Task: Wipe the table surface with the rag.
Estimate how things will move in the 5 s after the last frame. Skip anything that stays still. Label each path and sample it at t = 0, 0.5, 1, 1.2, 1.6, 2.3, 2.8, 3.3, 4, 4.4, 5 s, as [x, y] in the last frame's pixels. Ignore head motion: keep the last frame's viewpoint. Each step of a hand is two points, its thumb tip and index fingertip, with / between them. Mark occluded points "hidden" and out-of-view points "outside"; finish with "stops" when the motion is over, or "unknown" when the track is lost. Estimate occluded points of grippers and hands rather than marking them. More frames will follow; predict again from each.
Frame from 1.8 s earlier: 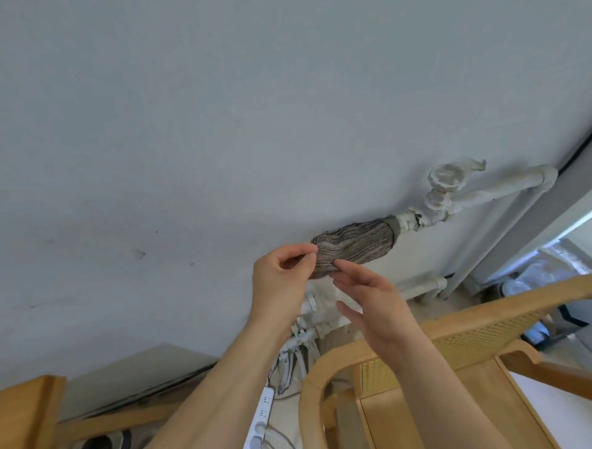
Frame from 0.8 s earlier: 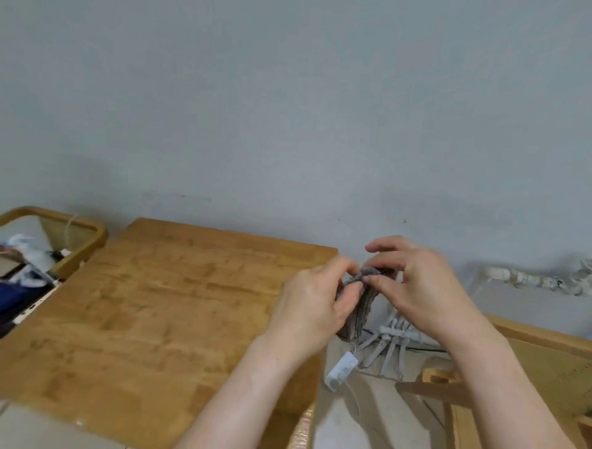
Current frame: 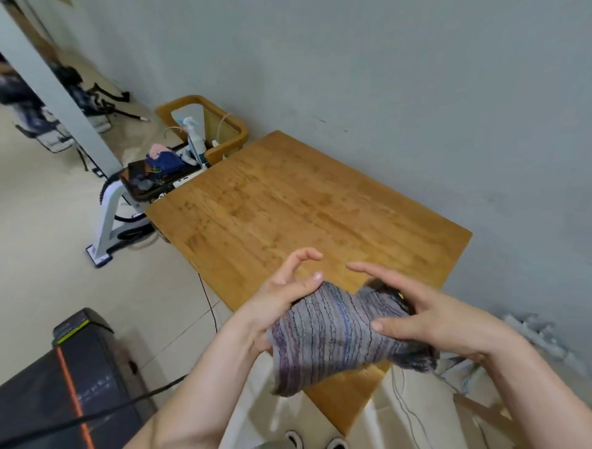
gray striped rag: [347, 331] [277, 278] [142, 191] [146, 175] [175, 153] [144, 186] [170, 200] [223, 243] [239, 254] [204, 202] [211, 200]
left hand: [331, 280]/[328, 265] [251, 273]/[247, 256] [125, 180]/[132, 189] [132, 157]/[148, 167] [168, 128]/[180, 136] [158, 166]/[155, 170] [178, 181]/[183, 179] [195, 176]/[203, 170] [206, 169]/[214, 164] stops
right hand: [367, 333]/[347, 267] [266, 250]/[256, 247] [149, 182]/[151, 188] [146, 148]/[152, 162] [203, 142]/[198, 138] [149, 192]/[151, 191] [149, 191]/[166, 188] [210, 227]/[227, 231] [226, 233]/[245, 238] [192, 198]/[208, 194] [197, 199]/[210, 191]

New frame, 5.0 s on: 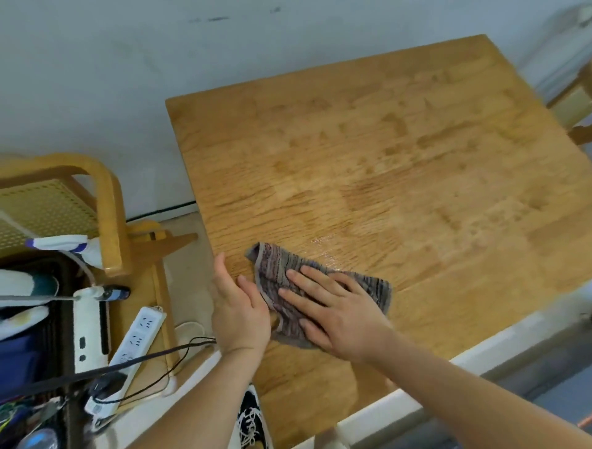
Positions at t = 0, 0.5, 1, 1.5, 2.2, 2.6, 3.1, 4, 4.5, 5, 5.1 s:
gray striped rag: [305, 291] [304, 248] [275, 176] [435, 221] [410, 270] [521, 251] [552, 236] [565, 223] [474, 227] [353, 216] [327, 184]
left hand: [243, 275]/[225, 252] [245, 274]/[225, 251] [241, 268]/[222, 247] [265, 275]/[246, 240] [373, 293]/[365, 271] [384, 293]/[378, 262] [468, 260]/[452, 232] [463, 257]/[453, 232] [351, 249]/[326, 228] [330, 248]/[314, 230] [331, 250]/[314, 229]
right hand: [304, 316]/[287, 285] [300, 283]/[283, 252] [269, 197]/[259, 170] [415, 231]/[422, 206] [387, 283]/[394, 255] [512, 259]/[515, 233] [552, 244]/[545, 220] [545, 227]/[551, 202] [466, 247]/[455, 216] [348, 239]/[328, 218] [324, 206]/[308, 183]

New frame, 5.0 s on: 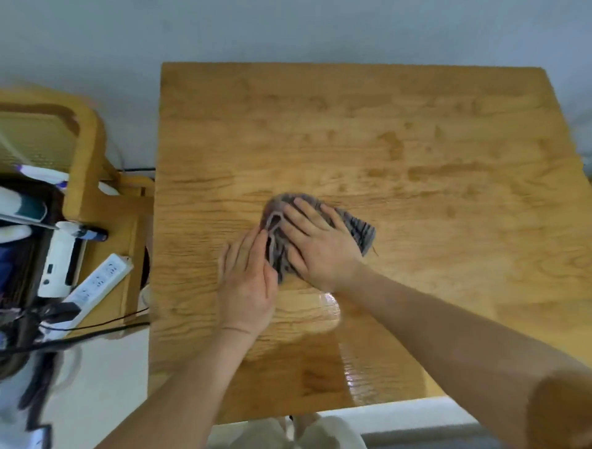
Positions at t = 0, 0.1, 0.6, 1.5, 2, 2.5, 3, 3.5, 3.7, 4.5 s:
gray striped rag: [305, 231] [289, 191] [315, 248] [280, 152] [233, 87] [294, 85] [292, 112] [306, 247] [316, 169] [354, 78]
left hand: [263, 258]/[260, 234] [264, 260]/[260, 234] [265, 260]/[266, 247] [240, 211]/[233, 192] [223, 175]/[209, 155] [220, 174]/[204, 155] [219, 172]/[202, 151] [220, 175]/[202, 155] [224, 175]/[209, 152] [305, 175]/[288, 146]
right hand: [290, 254]/[281, 226] [277, 213]/[272, 184] [304, 274]/[295, 240] [262, 166]/[265, 134] [208, 90]/[207, 67] [270, 82]/[273, 65] [287, 127]/[279, 107] [295, 267]/[284, 239] [307, 192]/[298, 165] [344, 85]/[345, 64]

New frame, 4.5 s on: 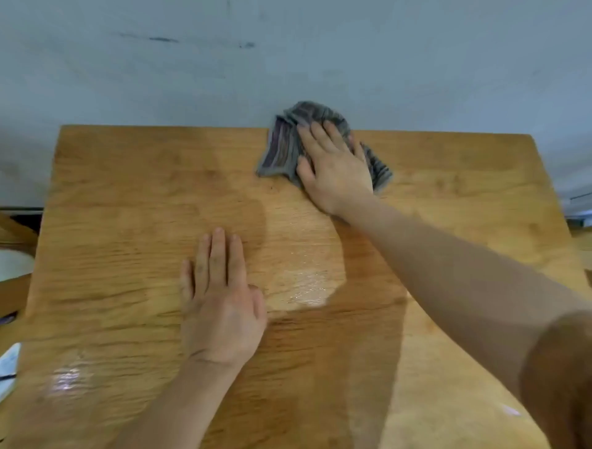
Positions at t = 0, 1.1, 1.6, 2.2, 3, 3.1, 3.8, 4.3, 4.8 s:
gray striped rag: [316, 148] [310, 177] [395, 147] [399, 152] [446, 380] [379, 368] [388, 380] outside outside
left hand: [248, 283]/[229, 239] [247, 287]/[228, 245] [247, 283]/[228, 239] [248, 282]/[229, 239] [345, 356]/[329, 306] [343, 358]/[329, 308] [344, 361]/[332, 308] [367, 374]/[367, 329] [470, 433]/[466, 415]
right hand: [304, 159]/[306, 129] [293, 183]/[303, 151] [376, 138]/[386, 118] [387, 157]/[391, 131] [415, 392]/[427, 349] [357, 391]/[366, 344] [358, 406]/[363, 360] outside [577, 446]/outside

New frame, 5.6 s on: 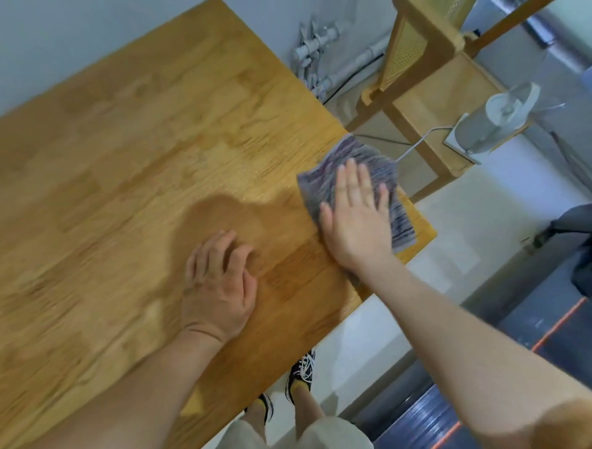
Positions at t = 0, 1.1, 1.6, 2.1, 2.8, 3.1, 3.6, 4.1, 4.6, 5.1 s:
gray striped rag: [355, 193] [223, 299] [141, 342] [130, 296] [92, 235] [88, 117] [126, 80] [144, 144] [150, 203] [143, 67]
left hand: [244, 271]/[245, 249] [130, 314]/[130, 293] [54, 252]/[40, 226] [51, 252]/[43, 228] [36, 254]/[28, 233] [103, 206]/[95, 193] [103, 209]/[95, 194] [104, 208]/[94, 194] [110, 214]/[91, 197] [110, 209]/[95, 192]
right hand: [326, 201]/[344, 167] [215, 302]/[192, 278] [127, 356]/[102, 327] [117, 306]/[104, 275] [73, 243]/[62, 225] [67, 110]/[58, 84] [109, 65]/[107, 46] [130, 140]/[120, 122] [135, 214]/[124, 190] [126, 55]/[132, 34]

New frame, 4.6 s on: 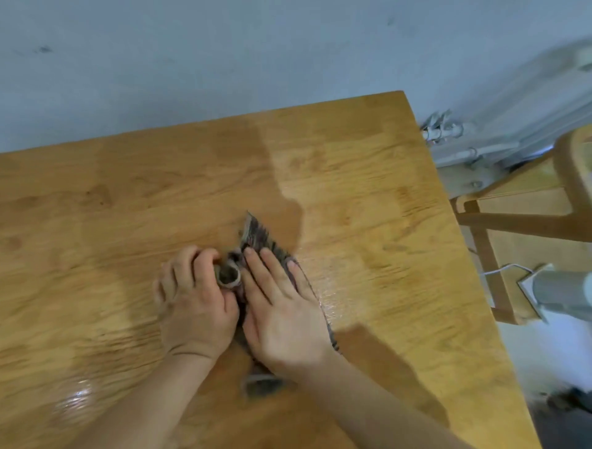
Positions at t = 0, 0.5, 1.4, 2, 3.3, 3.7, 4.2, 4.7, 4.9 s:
gray striped rag: [266, 296] [304, 132] [417, 291] [406, 231] [304, 208] [388, 169] [374, 155] [253, 143] [385, 128]
left hand: [221, 288]/[207, 258] [222, 283]/[213, 255] [273, 277]/[267, 246] [268, 275]/[259, 240] [266, 274]/[259, 238] [277, 262]/[267, 227] [310, 227]/[289, 193] [306, 229]/[287, 201] [308, 229]/[289, 200]
right hand: [248, 306]/[243, 267] [298, 121]/[309, 96] [406, 292]/[422, 266] [390, 224]/[408, 202] [293, 215]/[295, 181] [381, 166]/[392, 139] [369, 149]/[380, 121] [263, 140]/[244, 118] [383, 127]/[390, 108]

